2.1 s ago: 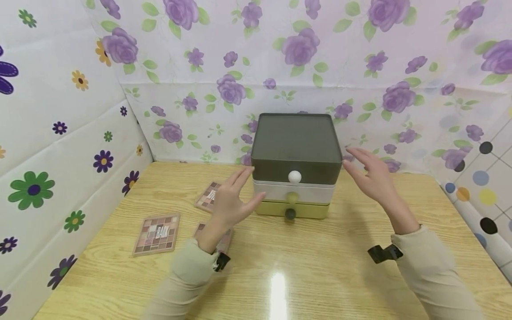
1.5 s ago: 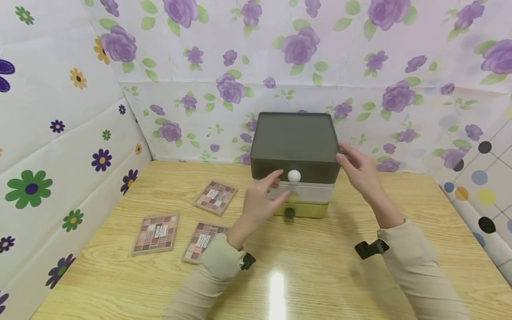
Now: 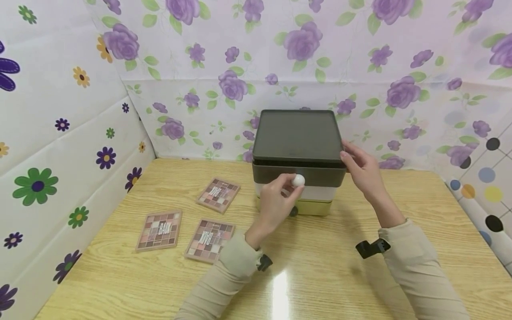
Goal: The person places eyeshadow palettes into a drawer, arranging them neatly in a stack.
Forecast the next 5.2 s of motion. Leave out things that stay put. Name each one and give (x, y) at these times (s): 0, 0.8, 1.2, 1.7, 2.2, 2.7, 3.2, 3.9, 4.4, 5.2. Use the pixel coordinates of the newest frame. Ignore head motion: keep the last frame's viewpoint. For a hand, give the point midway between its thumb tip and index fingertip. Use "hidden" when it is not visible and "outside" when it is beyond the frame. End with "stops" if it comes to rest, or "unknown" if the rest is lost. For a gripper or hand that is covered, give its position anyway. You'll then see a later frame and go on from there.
dark green drawer with white knob: (298, 173) (300, 178) (301, 181) (301, 185) (303, 189) (302, 193) stops
left hand: (295, 182) (296, 192) (297, 199) (298, 207) (299, 216) (299, 224) (298, 230) (271, 238) (243, 238) (214, 234)

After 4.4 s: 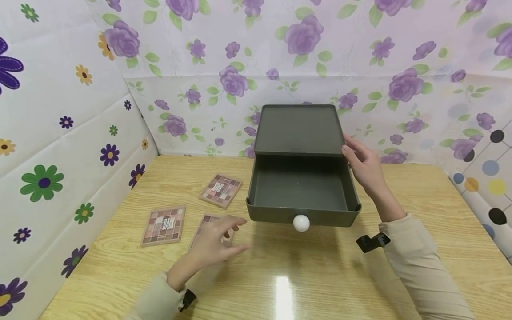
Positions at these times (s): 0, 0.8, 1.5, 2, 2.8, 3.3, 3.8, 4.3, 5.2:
pink eyeshadow palette: (214, 236) (214, 236) (215, 237) (216, 237) (217, 224) (213, 207) (209, 187) (217, 175) (258, 168)
left hand: (245, 233) (217, 229) (213, 235) (216, 235) (216, 223) (212, 207) (207, 190) (215, 177) (253, 170)

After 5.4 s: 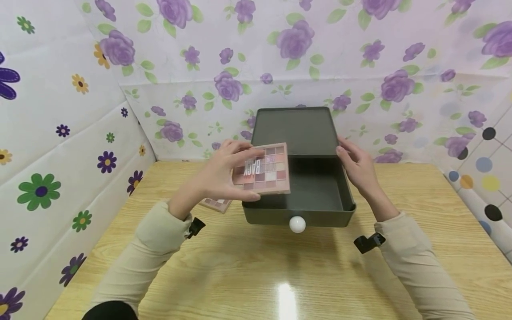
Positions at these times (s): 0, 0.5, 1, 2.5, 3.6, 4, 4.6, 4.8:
pink eyeshadow palette: (261, 170) (288, 177) (304, 184) (315, 192) stops
left hand: (259, 174) (283, 181) (299, 187) (307, 196) (282, 182) (259, 178) (231, 176) (227, 175)

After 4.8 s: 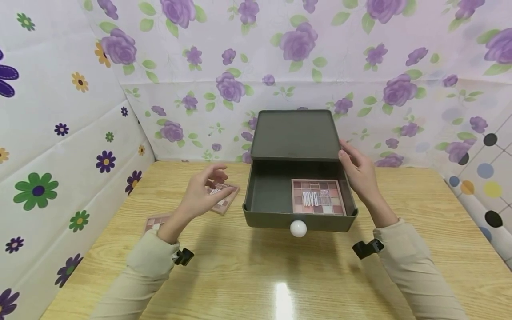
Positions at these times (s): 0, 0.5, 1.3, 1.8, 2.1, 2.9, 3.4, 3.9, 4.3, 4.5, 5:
pink eyeshadow palette: (219, 196) (219, 196) (219, 196) (220, 196) (220, 195) (219, 193) (218, 189) (215, 183) (213, 179) (211, 177) (210, 167)
left hand: (228, 177) (216, 180) (212, 196) (213, 203) (213, 206) (210, 201) (209, 197) (205, 188) (201, 184) (200, 183) (198, 174)

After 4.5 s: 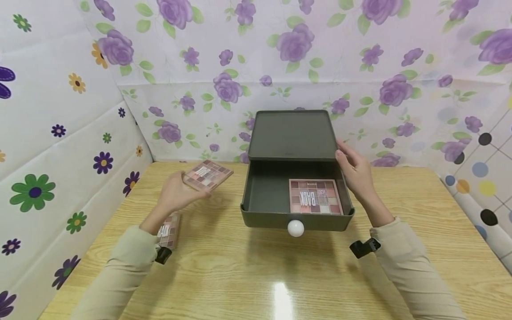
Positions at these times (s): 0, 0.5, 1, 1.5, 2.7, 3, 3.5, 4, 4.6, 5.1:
pink eyeshadow palette: (208, 177) (207, 167) (210, 160) (227, 160) (280, 169) (290, 176) (301, 183) (310, 191) (315, 195) (316, 195)
left hand: (198, 183) (196, 175) (196, 167) (211, 167) (257, 174) (268, 177) (279, 182) (288, 186) (292, 191) (292, 190)

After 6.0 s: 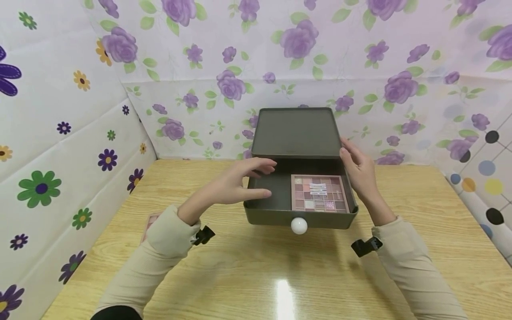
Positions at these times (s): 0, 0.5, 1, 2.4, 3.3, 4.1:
left hand: (270, 178) (248, 178) (228, 193) (179, 210) (160, 212) (161, 221)

